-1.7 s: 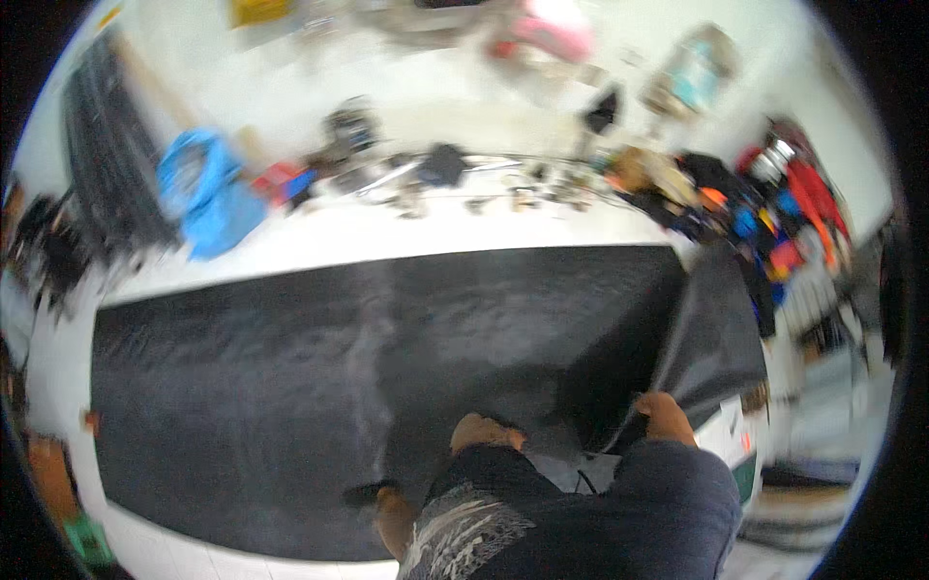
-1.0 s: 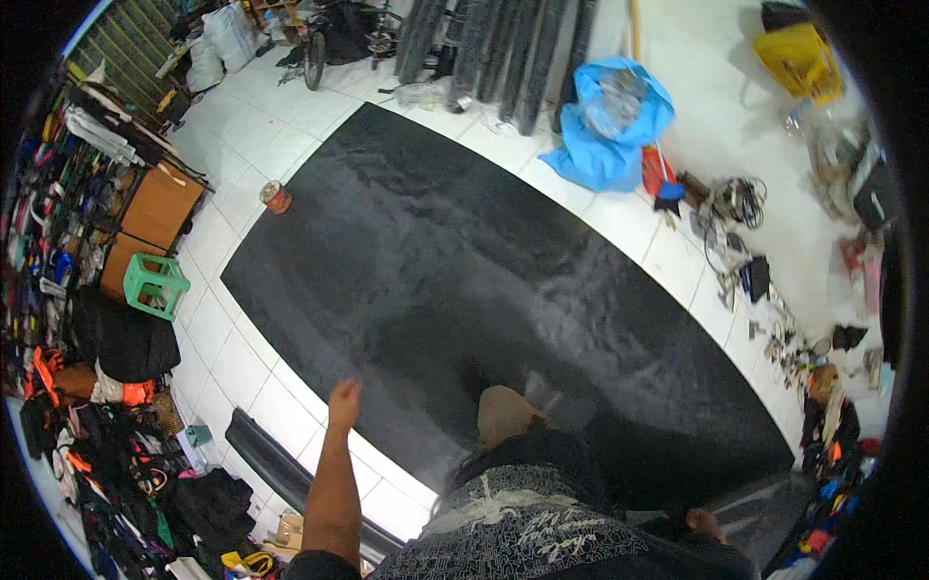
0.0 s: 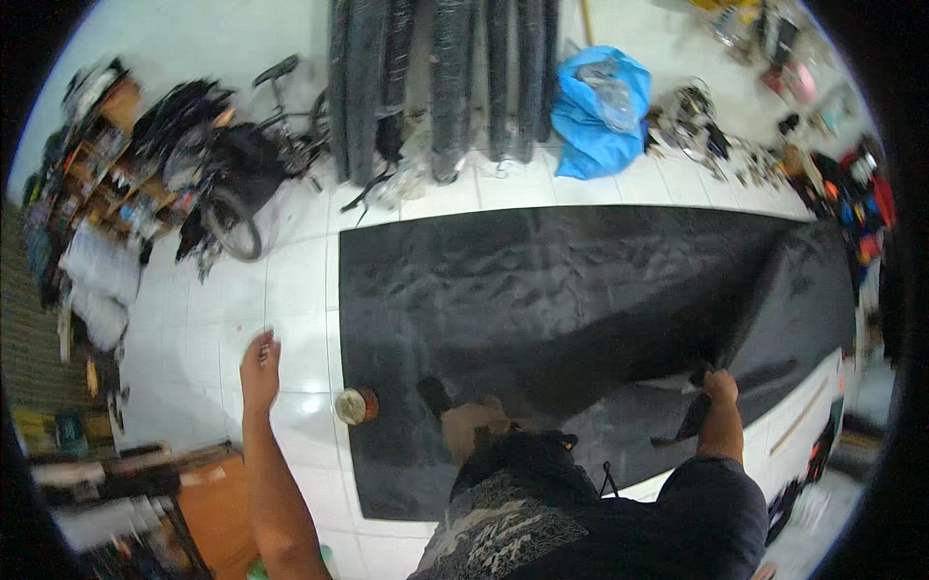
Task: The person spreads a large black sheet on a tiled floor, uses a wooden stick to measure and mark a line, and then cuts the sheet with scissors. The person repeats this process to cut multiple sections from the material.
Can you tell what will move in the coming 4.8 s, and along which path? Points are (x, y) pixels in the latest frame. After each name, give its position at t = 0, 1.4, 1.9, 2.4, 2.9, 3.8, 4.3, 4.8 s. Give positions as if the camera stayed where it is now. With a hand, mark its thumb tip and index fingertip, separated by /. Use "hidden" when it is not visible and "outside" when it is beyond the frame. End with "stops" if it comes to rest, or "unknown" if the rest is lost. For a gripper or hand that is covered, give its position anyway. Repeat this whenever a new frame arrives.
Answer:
large black fabric sheet: (791, 312) (485, 458) (470, 434) (474, 435) (430, 399) (462, 350) (429, 351) (451, 379)
left hand: (275, 349)/(270, 339) (258, 317)/(263, 310) (361, 377)/(382, 367) (402, 348)/(413, 350) (322, 330)/(327, 334) (389, 276)/(389, 268) (325, 273)/(330, 264) (359, 231)/(368, 231)
right hand: (709, 371)/(716, 381) (314, 469)/(329, 483) (353, 501)/(352, 509) (373, 497)/(379, 500) (369, 494)/(374, 495) (373, 493)/(380, 495) (363, 502)/(368, 504) (374, 485)/(386, 490)

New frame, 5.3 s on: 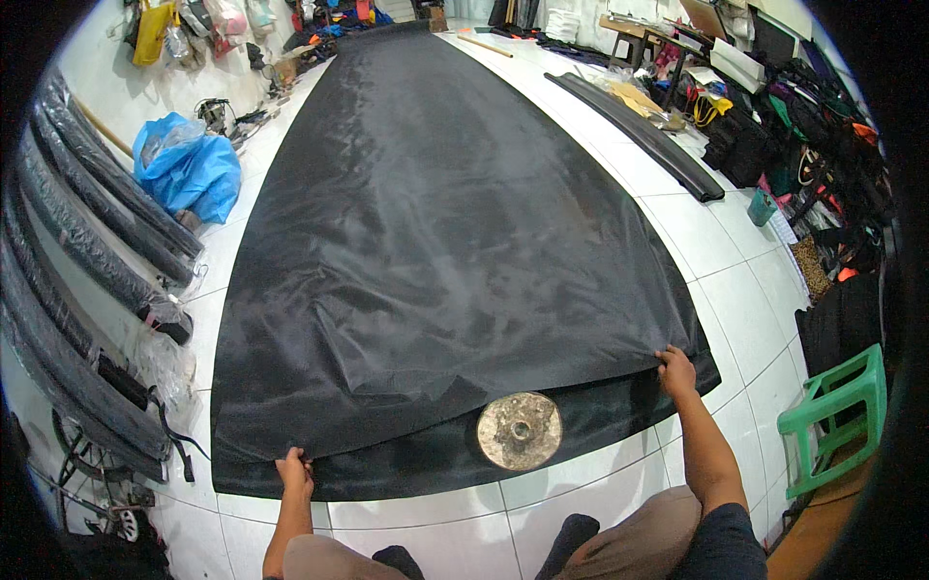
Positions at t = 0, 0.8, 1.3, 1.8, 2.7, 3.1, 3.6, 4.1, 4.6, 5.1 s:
large black fabric sheet: (428, 196) (400, 203) (461, 260) (476, 259) (503, 259) (506, 261) (518, 268) (533, 282) stops
red concrete-filled can weight: (518, 429) (508, 427) (520, 503) (510, 540) stops
left hand: (296, 449)/(288, 448) (331, 434)/(343, 439) (331, 442)/(335, 444) (308, 445)/(316, 451) (306, 473)/(305, 469) (305, 472)/(304, 474) (308, 480)/(306, 485) (302, 479)/(298, 487) (289, 481)/(284, 491) (302, 480)/(298, 491)
right hand: (660, 369)/(656, 352) (510, 440)/(513, 414) (515, 512)/(526, 493) (503, 557)/(504, 525) (623, 401)/(638, 378) (636, 394)/(650, 377) (708, 363)/(719, 365) (707, 360)/(713, 362) stops

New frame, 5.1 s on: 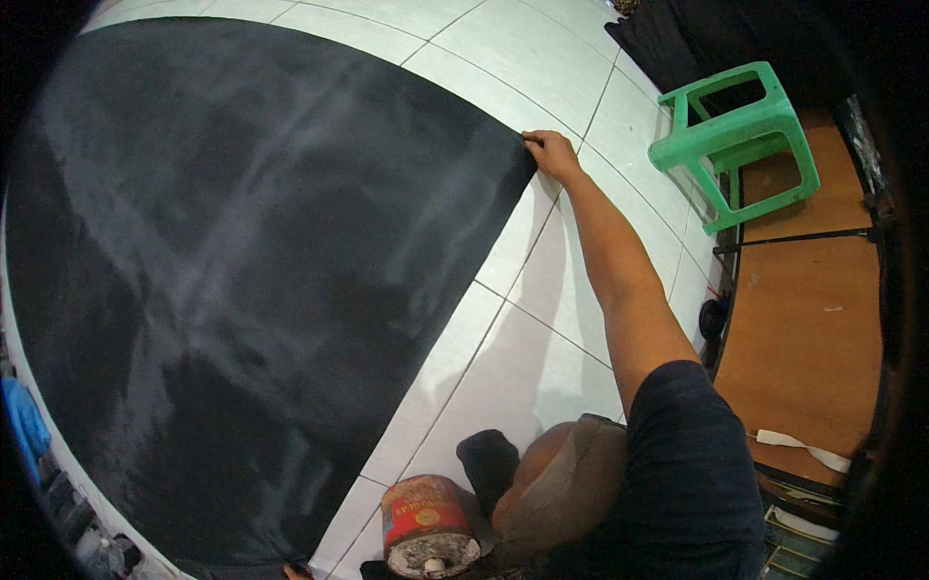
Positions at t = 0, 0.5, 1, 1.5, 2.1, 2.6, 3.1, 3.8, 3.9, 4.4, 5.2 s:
large black fabric sheet: (211, 232) (207, 226) (220, 255) (233, 343) (177, 419) (165, 444) (168, 318) (213, 267) (213, 265) (187, 266) (187, 266)
red concrete-filled can weight: (430, 529) (430, 529) (430, 529) (430, 529) (430, 529) (430, 529) (430, 529) (430, 529) (430, 529) (430, 529) (377, 545)
left hand: (279, 551)/(288, 557) (281, 548)/(291, 554) (282, 561)/(290, 564) (290, 554)/(297, 557) (273, 577)/(282, 577) outside (333, 524)/(300, 508) (326, 538)/(294, 515) (325, 539)/(293, 517) (328, 530)/(297, 509) (327, 515)/(293, 491)
right hand: (527, 143)/(525, 134) (528, 141)/(525, 135) (535, 140)/(531, 130) (424, 350)/(405, 331) (459, 331)/(436, 294) (450, 344)/(433, 302) (424, 351)/(411, 325) (518, 150)/(528, 140) (515, 147)/(525, 139) (416, 275)/(407, 251) (397, 541)/(384, 521)

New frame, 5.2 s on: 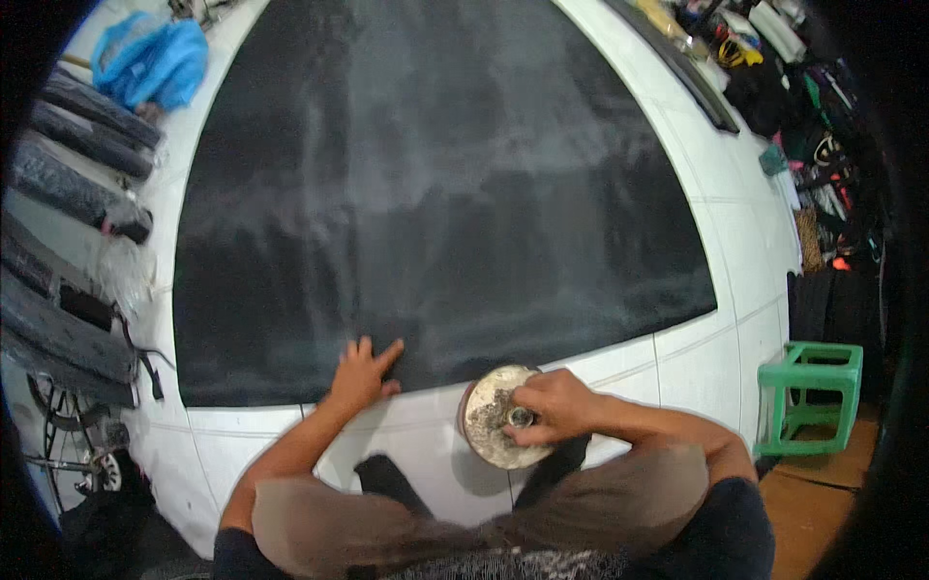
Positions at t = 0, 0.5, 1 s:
red concrete-filled can weight: (508, 416) (493, 274) (507, 239)
left hand: (397, 390)/(402, 346) (400, 403)/(402, 362) (466, 360)/(437, 336)
right hand: (515, 430)/(524, 406) (486, 295)/(502, 276) (664, 420)/(670, 391)

